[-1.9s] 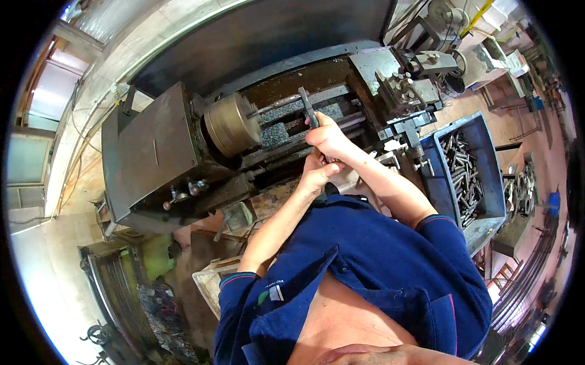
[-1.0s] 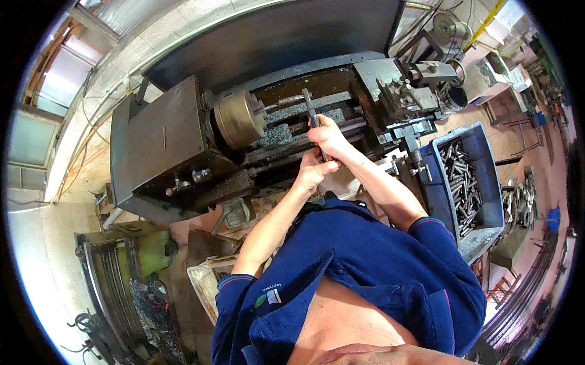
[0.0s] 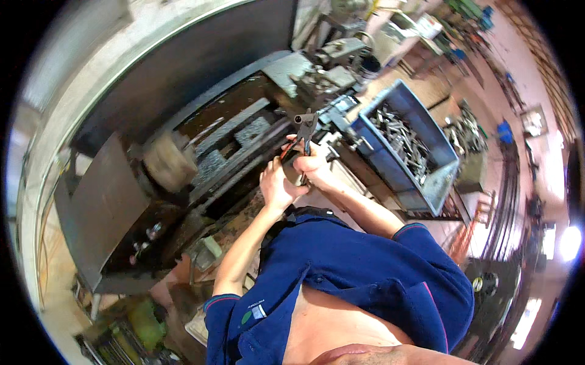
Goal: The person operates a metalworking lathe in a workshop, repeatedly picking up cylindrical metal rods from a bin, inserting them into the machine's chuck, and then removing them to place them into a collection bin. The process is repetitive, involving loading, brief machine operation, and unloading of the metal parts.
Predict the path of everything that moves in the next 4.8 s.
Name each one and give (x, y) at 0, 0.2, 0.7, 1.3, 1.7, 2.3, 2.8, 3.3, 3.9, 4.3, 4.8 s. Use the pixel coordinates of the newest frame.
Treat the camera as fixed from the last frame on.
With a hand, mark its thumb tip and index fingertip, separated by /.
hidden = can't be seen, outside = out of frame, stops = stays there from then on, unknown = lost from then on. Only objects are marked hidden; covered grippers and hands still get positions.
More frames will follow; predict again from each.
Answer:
pliers with orange handles: (304, 139) (328, 154) (385, 144) (336, 196) (314, 217) (312, 224) (284, 249) (287, 256) (289, 243) (297, 229) (275, 147)
short hollow metal rod: (300, 119) (330, 132) hidden hidden hidden hidden hidden hidden hidden hidden hidden
short hollow metal rod: hidden hidden hidden hidden hidden hidden (228, 316) (258, 268) (261, 246) (269, 224) (249, 131)
left hand: (305, 188)/(281, 158) (322, 198)/(304, 168) (283, 232)/(270, 223) (241, 304)/(236, 300) (226, 320)/(222, 322) (231, 319)/(227, 320) (230, 326)/(227, 320) (255, 283)/(257, 273) (253, 257)/(257, 250) (253, 233)/(258, 228) (309, 188)/(296, 172)
right hand: (297, 161)/(290, 139) (321, 166)/(314, 150) (400, 140)/(383, 134) (347, 184)/(323, 189) (320, 211)/(301, 213) (318, 217)/(301, 218) (296, 257)/(282, 256) (306, 267)/(300, 259) (301, 257)/(298, 250) (304, 243)/(300, 239) (272, 162)/(269, 154)

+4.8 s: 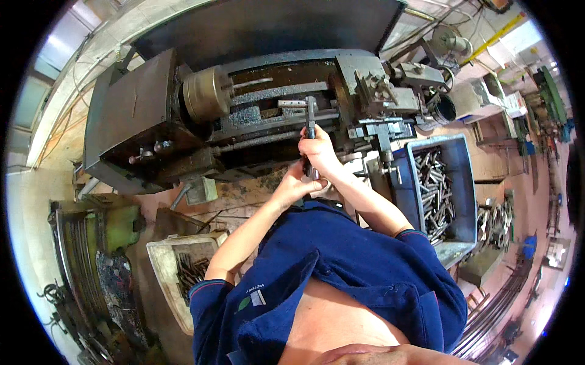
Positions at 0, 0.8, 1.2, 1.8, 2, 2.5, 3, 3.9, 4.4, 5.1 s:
pliers with orange handles: (311, 130) (302, 103) (274, 107) (273, 107) (287, 104) (276, 104) (275, 104) (301, 102) (358, 155) (436, 190)
short hollow metal rod: (294, 104) (284, 80) (259, 85) (259, 85) (272, 83) (261, 83) (259, 83) (286, 78) (370, 129) hidden
left hand: (321, 184)/(319, 163) (317, 149)/(318, 137) (296, 154)/(297, 141) (292, 151)/(296, 143) (301, 150)/(302, 140) (295, 148)/(295, 142) (295, 147)/(295, 141) (315, 149)/(315, 140) (336, 200)/(334, 164) (288, 216)/(279, 205)
right hand: (301, 143)/(302, 134) (294, 116)/(297, 111) (270, 120)/(273, 114) (265, 123)/(270, 117) (278, 120)/(282, 116) (267, 119)/(273, 115) (270, 117)/(273, 114) (296, 114)/(298, 110) (342, 164)/(348, 147) (448, 197)/(435, 173)

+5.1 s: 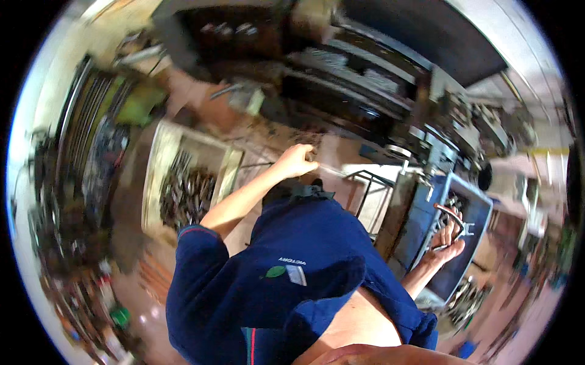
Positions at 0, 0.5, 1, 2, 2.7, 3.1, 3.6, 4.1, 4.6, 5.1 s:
pliers with orange handles: (452, 226) (375, 184) (339, 170) (299, 155) (318, 158) (321, 163) (360, 140) (378, 131) (404, 103) (396, 89)
short hollow metal rod: hidden hidden hidden (266, 120) (308, 130) (315, 133) (353, 112) (367, 104) (404, 74) (397, 62)
left hand: (316, 165)/(312, 152) (200, 165)/(198, 163) (192, 175)/(192, 172) (249, 125)/(255, 124) (298, 124)/(301, 129) (306, 123)/(309, 129) (344, 101)/(349, 98) (505, 245)/(516, 236) (375, 131)/(372, 110) (376, 130)/(384, 119)
right hand: (460, 239)/(459, 212) (397, 190)/(376, 168) (352, 168)/(338, 154) (303, 179)/(294, 166) (304, 177)/(310, 166) (308, 180)/(313, 170) (346, 156)/(347, 142) (369, 146)/(367, 134) (391, 108)/(394, 101) (381, 93)/(386, 92)

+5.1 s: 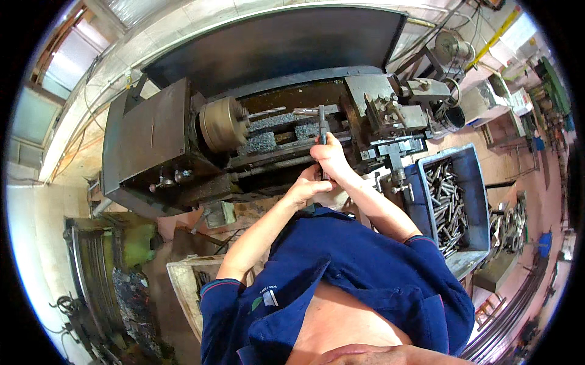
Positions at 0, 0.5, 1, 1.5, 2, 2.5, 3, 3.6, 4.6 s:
pliers with orange handles: (324, 136) (320, 130) (294, 129) (287, 130) (282, 132) (291, 132) (281, 132) (294, 129) (282, 132)
short hollow metal rod: (309, 111) (304, 108) (277, 110) (269, 113) (267, 113) (275, 112) (263, 114) (278, 109) (266, 113)
left hand: (330, 186)/(331, 167) (331, 177)/(331, 165) (313, 172)/(313, 164) (310, 175)/(307, 165) (305, 177)/(304, 165) (312, 180)/(311, 167) (300, 173)/(300, 168) (313, 174)/(312, 167) (307, 174)/(305, 164)
right hand: (314, 150)/(318, 145) (312, 143)/(315, 138) (289, 143)/(294, 140) (282, 145)/(287, 142) (278, 147)/(284, 142) (282, 147)/(287, 143) (275, 150)/(279, 147) (287, 141)/(291, 141) (279, 146)/(282, 142)

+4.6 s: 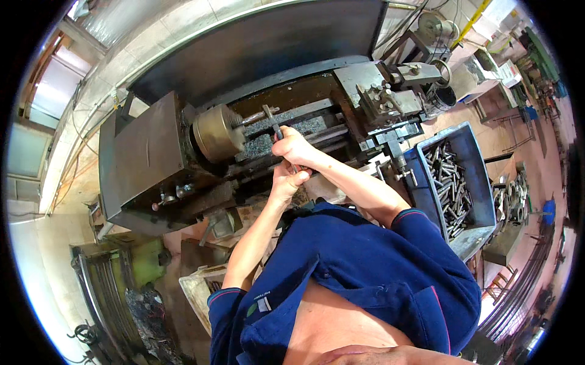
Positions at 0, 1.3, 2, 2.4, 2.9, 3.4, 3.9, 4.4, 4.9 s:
pliers with orange handles: (278, 132) (379, 182) (429, 202) (371, 214) (309, 224) (312, 235) (313, 238) (275, 257) (295, 252)
short hollow metal rod: (260, 116) (387, 154) hidden hidden hidden hidden hidden hidden hidden
short hollow metal rod: hidden hidden hidden hidden hidden hidden hidden (220, 278) (266, 248)
left hand: (308, 172)/(305, 162) (362, 222)/(357, 193) (506, 311)/(521, 296) outside/(419, 363) (221, 297)/(219, 295) (232, 286)/(234, 284) (228, 291)/(227, 290) (222, 287)/(212, 284) (266, 256)/(258, 252)
right hand: (276, 147)/(279, 143) (366, 190)/(367, 178) (451, 202)/(426, 185) (395, 220)/(362, 200) (324, 224)/(301, 210) (317, 231)/(306, 225) (319, 236)/(309, 230) (294, 268)/(273, 261) (312, 271)/(304, 263)

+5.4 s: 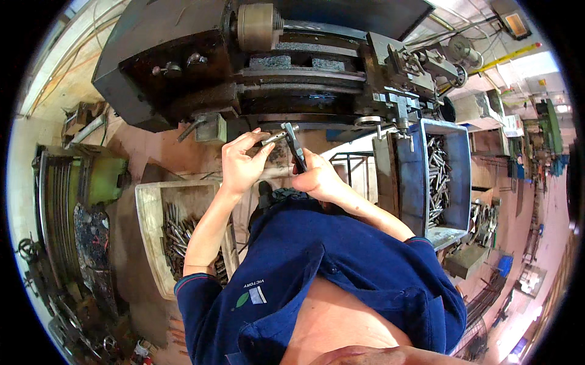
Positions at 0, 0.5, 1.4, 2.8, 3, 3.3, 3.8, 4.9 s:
pliers with orange handles: (298, 155) (325, 136) (341, 62) (299, 54) (308, 55) (303, 53) (305, 55) (313, 52)
short hollow metal rod: (277, 137) (314, 109) (332, 40) (291, 33) (299, 35) (296, 34) (296, 34) (303, 32)
left hand: (270, 144)/(267, 135) (282, 152)/(284, 139) (353, 104)/(348, 91) (314, 95)/(310, 90) (320, 94)/(314, 91) (320, 92)/(314, 89) (321, 98)/(318, 93) (327, 93)/(323, 92)
right hand: (295, 178)/(294, 167) (314, 151)/(314, 141) (334, 73)/(333, 67) (286, 69)/(293, 64) (293, 71)/(299, 67) (279, 70)/(286, 64) (300, 67)/(302, 65) (306, 62)/(308, 62)

